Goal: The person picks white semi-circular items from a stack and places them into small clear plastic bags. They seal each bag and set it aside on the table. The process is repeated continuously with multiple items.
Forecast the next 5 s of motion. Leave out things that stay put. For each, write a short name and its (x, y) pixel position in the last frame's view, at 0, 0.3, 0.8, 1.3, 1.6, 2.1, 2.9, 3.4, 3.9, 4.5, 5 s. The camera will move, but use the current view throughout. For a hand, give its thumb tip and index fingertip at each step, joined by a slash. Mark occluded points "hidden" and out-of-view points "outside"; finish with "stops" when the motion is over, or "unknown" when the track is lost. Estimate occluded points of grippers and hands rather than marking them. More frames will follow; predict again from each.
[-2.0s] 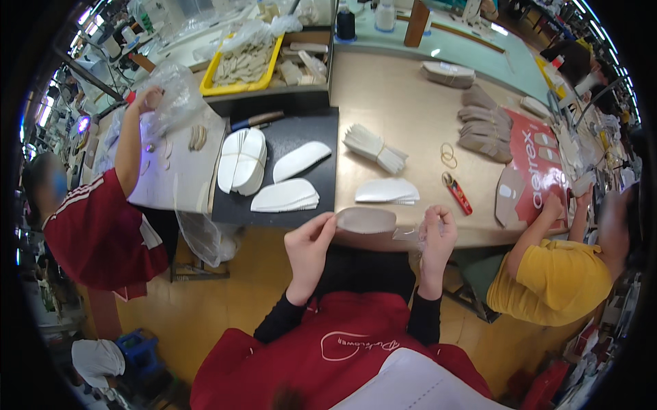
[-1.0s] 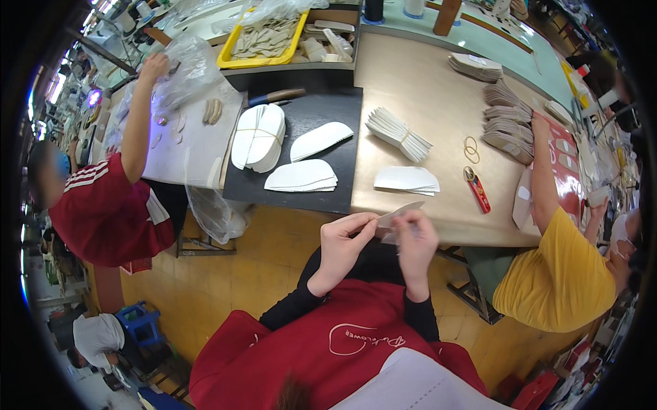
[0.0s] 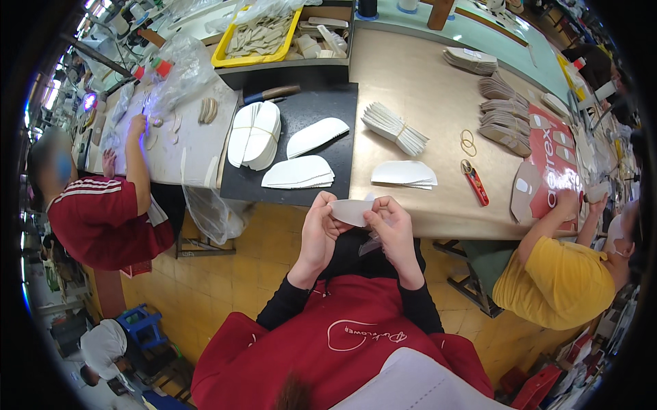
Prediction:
white semicircular piece: (352, 212) (354, 215) (346, 207) (371, 220) (397, 234) (301, 171) stops
bunch of clear plastic film: (373, 241) (377, 238) (436, 226) (396, 224) (421, 244) (489, 239) (471, 241) (458, 243) (442, 233) (428, 232) (407, 226)
left hand: (330, 201)/(335, 203) (359, 215)/(351, 204) (333, 202)/(332, 195) (365, 219)/(365, 213) (387, 229)/(391, 226) (291, 174)/(269, 157) (350, 350)/(384, 341) (219, 407)/(217, 409) outside (378, 179)/(373, 170) (369, 175)/(369, 170)
right hand: (365, 211)/(370, 208) (371, 216)/(377, 205) (434, 196)/(434, 192) (392, 217)/(388, 210) (432, 226)/(427, 211) (511, 223)/(513, 212) (479, 222)/(477, 215) (478, 225)/(476, 218) (463, 220)/(461, 215) (427, 224)/(432, 223) (399, 211)/(398, 201)

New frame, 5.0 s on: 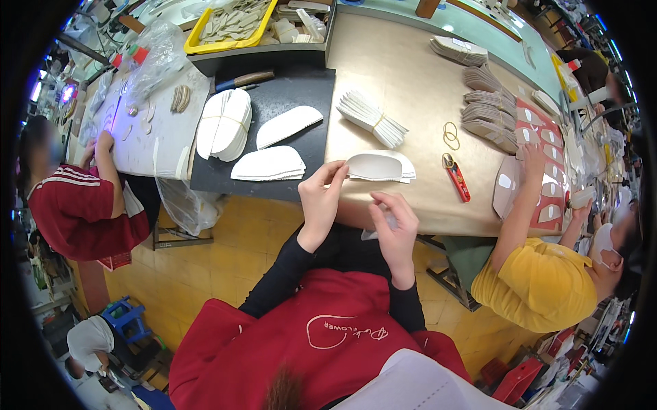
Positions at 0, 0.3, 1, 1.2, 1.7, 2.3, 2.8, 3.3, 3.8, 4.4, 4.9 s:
white semicircular piece: (374, 166) (377, 167) (373, 179) (372, 185) (340, 189) (339, 206) (341, 205) (303, 176) (270, 163) (263, 164) (263, 164)
white semicircular piece: hidden hidden (378, 168) (378, 168) (378, 168) (378, 168) (378, 168) (378, 168) (378, 168) (379, 169) (381, 183)
bunch of clear plastic film: (382, 222) (371, 219) (388, 214) (384, 215) (410, 224) (361, 234) (375, 222) (445, 215) (436, 231) (413, 235) (399, 220)
left hand: (343, 167)/(343, 161) (346, 171)/(348, 162) (350, 209)/(350, 180) (355, 213)/(340, 173) (304, 188)/(297, 185) (310, 199)/(316, 186) (328, 209)/(331, 198) (270, 182)/(272, 175) (252, 164)/(249, 155) (349, 174)/(349, 168) (348, 200)/(364, 194)
right hand: (374, 207)/(373, 196) (361, 204)/(362, 192) (367, 201)/(370, 197) (368, 203)/(372, 200) (444, 199)/(435, 195) (358, 200)/(360, 185) (359, 209)/(367, 201) (453, 198)/(454, 205) (451, 219)/(454, 217) (421, 221)/(419, 219) (371, 205)/(373, 198)

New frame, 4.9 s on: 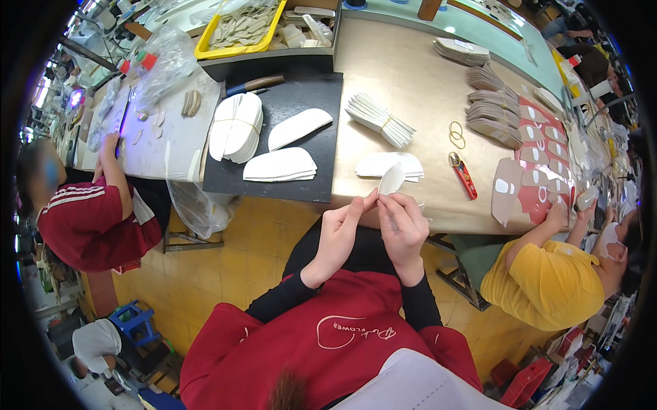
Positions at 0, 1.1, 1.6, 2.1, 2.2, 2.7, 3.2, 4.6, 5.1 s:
white semicircular piece: (391, 179) (380, 205) (326, 168) (279, 164) (279, 164) (279, 164) (279, 164) (279, 164) hidden
white semicircular piece: (388, 163) (388, 163) (388, 163) (388, 163) (388, 163) (387, 184) (395, 187) (378, 196) (279, 164)
bunch of clear plastic film: (409, 216) (385, 233) (443, 211) (434, 233) (424, 232) (396, 221) (395, 215) (413, 220) (462, 237)
left hand: (359, 198)/(374, 192) (372, 213)/(376, 209) (283, 176)/(285, 172) (350, 173)/(342, 164) (363, 170)/(356, 162) (362, 181)/(365, 180) (367, 206)/(376, 191) (341, 200)/(344, 198) (242, 174)/(228, 166)
right hand: (381, 203)/(383, 195) (383, 210)/(390, 215) (465, 193)/(465, 198) (447, 213)/(447, 209) (435, 213)/(433, 209) (381, 209)/(381, 200) (380, 203)/(383, 198) (431, 194)/(427, 195) (489, 217)/(487, 219)

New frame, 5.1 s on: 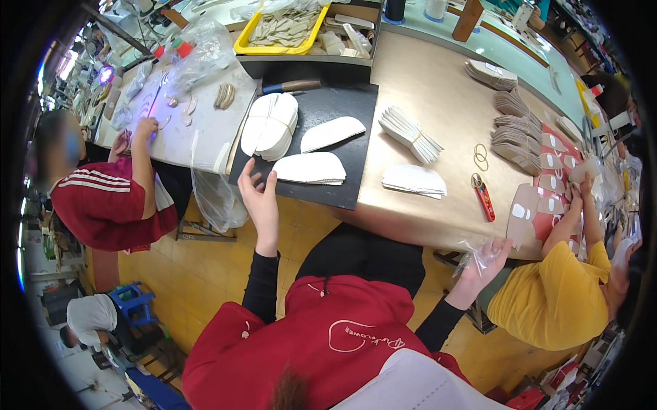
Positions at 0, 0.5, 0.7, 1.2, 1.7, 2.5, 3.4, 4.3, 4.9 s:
white semicircular piece: (415, 178) (415, 178) (416, 179) (415, 200) (410, 209) (391, 219) (314, 167) stops
white semicircular piece: hidden hidden hidden (417, 179) (417, 179) (417, 179) (417, 179) (422, 209) (419, 209)
bunch of clear plastic film: (476, 257) (440, 254) (427, 258) (412, 236) (413, 232) (404, 244) (468, 256) (416, 243) (414, 239)
left hand: (271, 171)/(257, 162) (390, 177)/(385, 168) (390, 183)/(390, 176) (379, 208)/(394, 205) (390, 221)/(393, 209) (389, 224)/(389, 213) (337, 177)/(328, 161) (376, 209)/(399, 209) (379, 216)/(399, 211)
right hand: (504, 240)/(501, 241) (449, 246)/(459, 234) (429, 241)/(431, 230) (401, 216)/(403, 209) (400, 218)/(405, 216) (395, 220)/(401, 218) (486, 234)/(485, 236) (405, 224)/(408, 217) (404, 222)/(409, 218)

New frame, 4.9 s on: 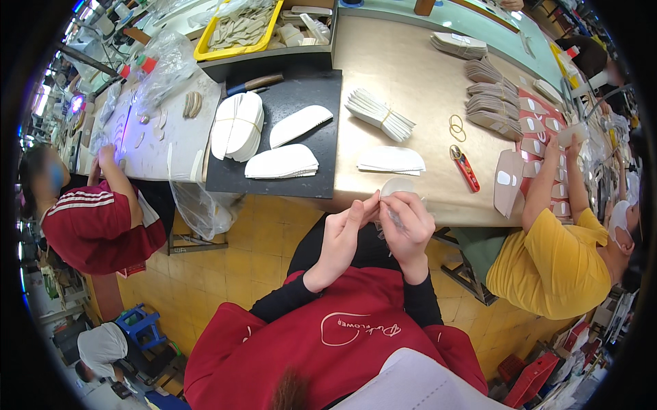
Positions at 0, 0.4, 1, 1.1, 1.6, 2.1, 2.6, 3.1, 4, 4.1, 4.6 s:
white semicircular piece: (396, 189) (398, 191) (394, 190) (395, 191) (381, 203) (356, 181) (281, 161) stops
white semicircular piece: (391, 158) (391, 158) (391, 158) (391, 158) (391, 158) (391, 158) (391, 158) (391, 158) (397, 184) (398, 187) (381, 206)
bunch of clear plastic film: (395, 219) (396, 218) (393, 220) (393, 220) (387, 235) (438, 212) (454, 228) (417, 236) (403, 216) (396, 215) (390, 231)
left hand: (355, 201)/(377, 194) (364, 206)/(378, 196) (367, 208)/(374, 196) (368, 210)/(375, 197) (368, 205)/(374, 201) (314, 181)/(318, 175) (242, 168)/(237, 160) (367, 160)/(361, 157) (365, 202)/(379, 194) (369, 207)/(380, 197) (370, 209)/(374, 204)
right hand: (383, 204)/(386, 199) (383, 203)/(388, 200) (382, 205)/(386, 200) (382, 205)/(386, 202) (391, 212)/(396, 200) (445, 184)/(446, 191) (467, 214)/(471, 213) (418, 221)/(414, 219) (383, 202)/(385, 196) (382, 201)/(385, 199) (390, 210)/(399, 209)

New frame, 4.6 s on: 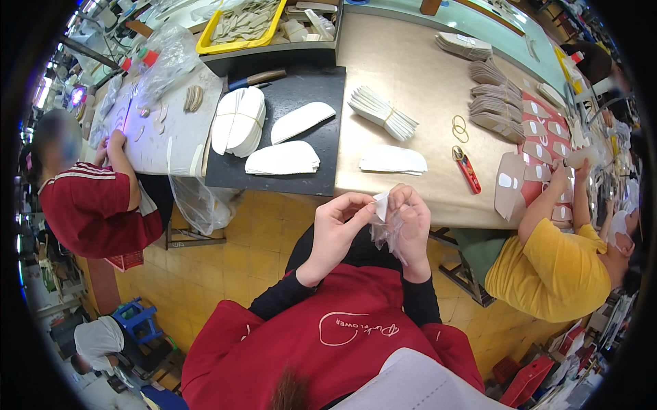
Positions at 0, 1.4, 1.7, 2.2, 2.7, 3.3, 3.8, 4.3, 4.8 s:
white semicircular piece: (382, 205) (383, 217) (301, 188) (286, 157) (289, 157) (283, 158) stops
white semicircular piece: (393, 158) (393, 158) (393, 158) (393, 158) (393, 158) (393, 158) (393, 178) (396, 180) (386, 190)
bunch of clear plastic film: (391, 231) (433, 229) (476, 231) (430, 203) (433, 219) (406, 228) (395, 211) stops
left hand: (371, 208)/(375, 203) (369, 218)/(369, 215) (292, 186)/(295, 182) (273, 164)/(264, 153) (278, 164)/(281, 149) (368, 158)/(365, 149) (369, 182)/(378, 178) (371, 194)/(382, 186) (376, 200)/(381, 194)
right hand: (392, 209)/(400, 209) (463, 201)/(456, 196) (506, 211)/(507, 206) (434, 184)/(437, 173) (439, 196)/(443, 193) (417, 214)/(409, 210) (385, 194)/(387, 183) (388, 195)/(390, 189) (383, 198)/(387, 196)

